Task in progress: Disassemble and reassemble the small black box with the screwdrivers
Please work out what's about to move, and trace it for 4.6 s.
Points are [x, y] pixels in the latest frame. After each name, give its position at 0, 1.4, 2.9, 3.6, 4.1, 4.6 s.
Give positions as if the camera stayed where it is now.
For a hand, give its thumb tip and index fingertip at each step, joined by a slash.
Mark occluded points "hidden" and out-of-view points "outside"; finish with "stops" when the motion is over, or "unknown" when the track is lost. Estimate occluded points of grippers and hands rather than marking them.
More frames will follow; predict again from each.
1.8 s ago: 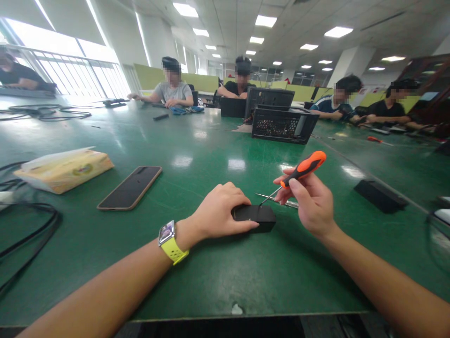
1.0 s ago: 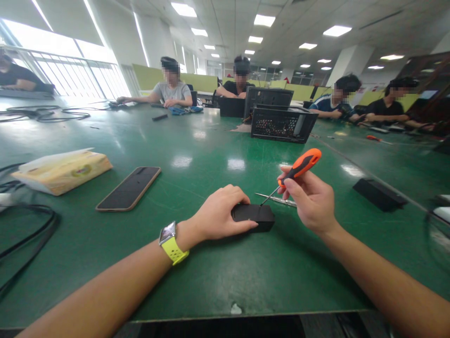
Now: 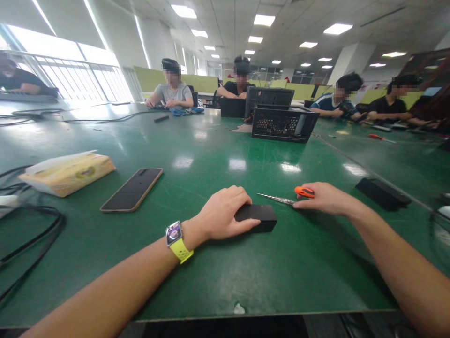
orange and black screwdriver: [308, 192] [330, 182] [312, 203] [303, 206] [312, 202] [312, 196]
thin clear-handled screwdriver: [282, 200] [298, 195] [292, 208] [287, 210] [293, 206] [288, 203]
right hand: [292, 205]/[301, 202] [310, 187]/[304, 188] [302, 217]/[310, 212] [294, 219]/[304, 215] [297, 210]/[305, 214] [295, 205]/[295, 209]

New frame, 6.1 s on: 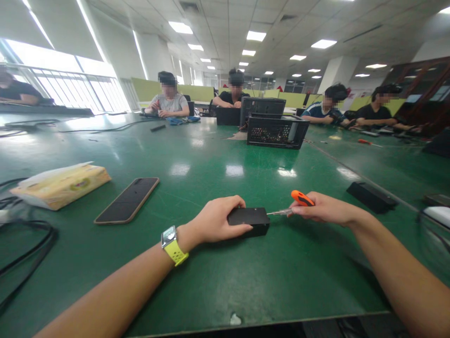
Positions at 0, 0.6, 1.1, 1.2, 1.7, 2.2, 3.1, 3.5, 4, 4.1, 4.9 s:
orange and black screwdriver: [305, 200] [311, 202] [309, 199] [307, 199] [304, 199] [310, 196] [290, 205] [301, 204] stops
thin clear-handled screwdriver: [286, 212] [290, 218] [289, 214] [287, 213] [283, 212] [287, 207] [276, 212] [281, 218] [285, 213] stops
left hand: [251, 228]/[244, 214] [251, 228]/[243, 214] [252, 226]/[243, 214] [251, 226]/[243, 214] [253, 223]/[244, 212] [252, 222]/[243, 211] [252, 218]/[242, 209] [247, 224]/[245, 211] [250, 223]/[245, 210] stops
right hand: [292, 212]/[293, 221] [299, 213]/[300, 221] [295, 211]/[293, 217] [294, 210]/[292, 217] [288, 209]/[292, 217] [294, 205]/[297, 212] [277, 214]/[282, 223] [287, 216]/[292, 227] [287, 211]/[296, 222] stops

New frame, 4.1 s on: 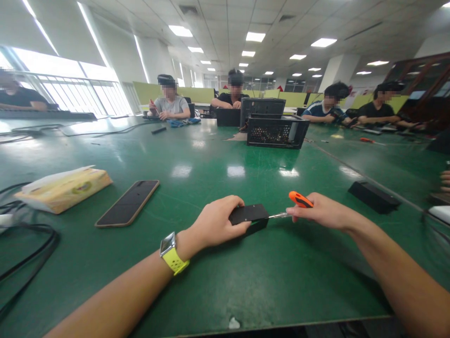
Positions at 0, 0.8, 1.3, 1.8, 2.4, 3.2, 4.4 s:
orange and black screwdriver: [304, 201] [301, 202] [294, 203] [297, 202] [305, 200] [296, 201] [289, 211]
thin clear-handled screwdriver: [283, 215] [284, 213] [279, 212] [281, 214] [286, 213] [281, 211] [274, 219]
right hand: [286, 212]/[296, 224] [283, 212]/[297, 224] [277, 210]/[288, 223] [280, 211]/[293, 225] [291, 211]/[304, 223] [280, 211]/[293, 224] [275, 218]/[285, 232]

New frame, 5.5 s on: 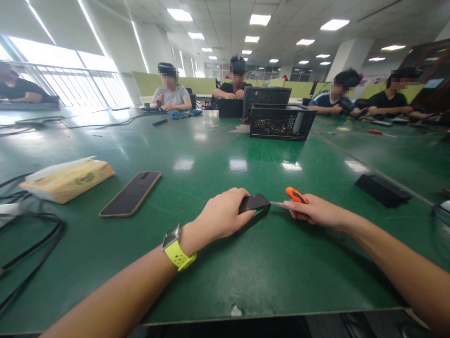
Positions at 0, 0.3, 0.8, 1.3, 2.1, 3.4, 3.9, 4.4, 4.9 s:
flat black box lid: [253, 203] [253, 203] [249, 205] [248, 205] [248, 205] [249, 203] [248, 204] [247, 206] [241, 201]
left hand: [255, 211]/[250, 203] [253, 211]/[248, 203] [252, 214]/[244, 205] [253, 214]/[245, 205] [253, 213]/[246, 204] [250, 213]/[248, 200] [250, 211]/[248, 201] [248, 214]/[250, 204] [236, 205]/[237, 187]
right hand: [283, 205]/[296, 219] [285, 207]/[298, 218] [281, 207]/[292, 217] [276, 206]/[287, 216] [275, 208]/[287, 220] [276, 205]/[286, 220] [280, 206]/[291, 220] [286, 206]/[300, 214] [285, 207]/[293, 217]

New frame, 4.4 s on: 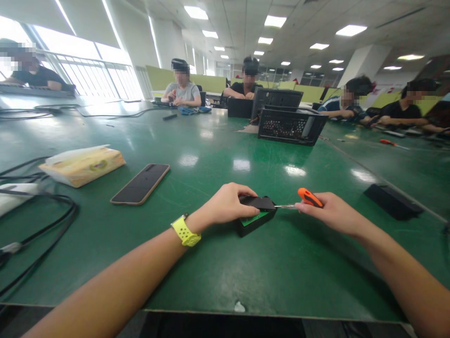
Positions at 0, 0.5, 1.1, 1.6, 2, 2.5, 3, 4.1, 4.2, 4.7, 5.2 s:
orange and black screwdriver: [312, 199] [309, 201] [309, 202] [322, 198] [332, 187] [308, 200] [306, 202] [317, 188] [322, 187] [332, 184] [325, 189]
thin clear-handled screwdriver: [293, 207] [291, 207] [289, 207] [300, 204] [306, 190] [289, 203] [287, 207] [292, 191] [295, 187] [299, 188] [296, 197]
flat black box lid: [257, 204] [251, 199] [262, 187] [271, 193] [275, 199] [278, 207] [267, 211] [263, 210] [263, 210] [263, 210] [262, 213]
left hand: [258, 211]/[259, 202] [247, 202]/[247, 185] [268, 193]/[262, 176] [258, 200]/[268, 179] [256, 192]/[259, 188] [266, 200]/[267, 194] [270, 228]/[275, 194] [253, 226]/[259, 206] [254, 227]/[256, 206] [255, 225]/[253, 206] [249, 225]/[247, 207]
right hand: [296, 207]/[309, 216] [294, 208]/[301, 219] [293, 207]/[301, 219] [305, 204]/[318, 215] [313, 191]/[319, 204] [293, 204]/[291, 217] [293, 208]/[292, 222] [299, 193]/[301, 193] [303, 189]/[303, 190] [309, 188]/[315, 184] [305, 194]/[309, 189]

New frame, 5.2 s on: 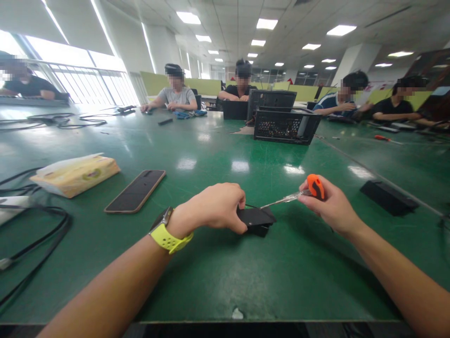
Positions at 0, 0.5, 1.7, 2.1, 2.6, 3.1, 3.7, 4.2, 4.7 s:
orange and black screwdriver: [318, 190] [308, 180] [283, 171] [278, 161] [280, 164] [279, 166] [290, 160] [321, 165] [295, 182]
thin clear-handled screwdriver: [290, 198] [284, 193] [274, 188] [269, 184] [270, 186] [268, 186] [270, 182] [291, 183] [286, 203]
small black box base with circuit board: [254, 226] [251, 227] [253, 224] [250, 224] [248, 223] [247, 225] [244, 225] stops
flat black box lid: [256, 217] [253, 218] [256, 216] [252, 217] [252, 218] [252, 220] [246, 219] stops
left hand: [243, 229]/[241, 211] [241, 231]/[240, 212] [244, 227]/[242, 210] [233, 227]/[244, 207] [232, 229]/[246, 207] [235, 239]/[245, 210] [230, 226]/[241, 208] stops
right hand: [298, 196]/[303, 190] [293, 191]/[297, 189] [279, 183]/[285, 179] [271, 175]/[271, 168] [268, 178]/[287, 173] [268, 180]/[275, 175] [275, 174]/[278, 171] [297, 176]/[301, 174] [288, 192]/[290, 192]

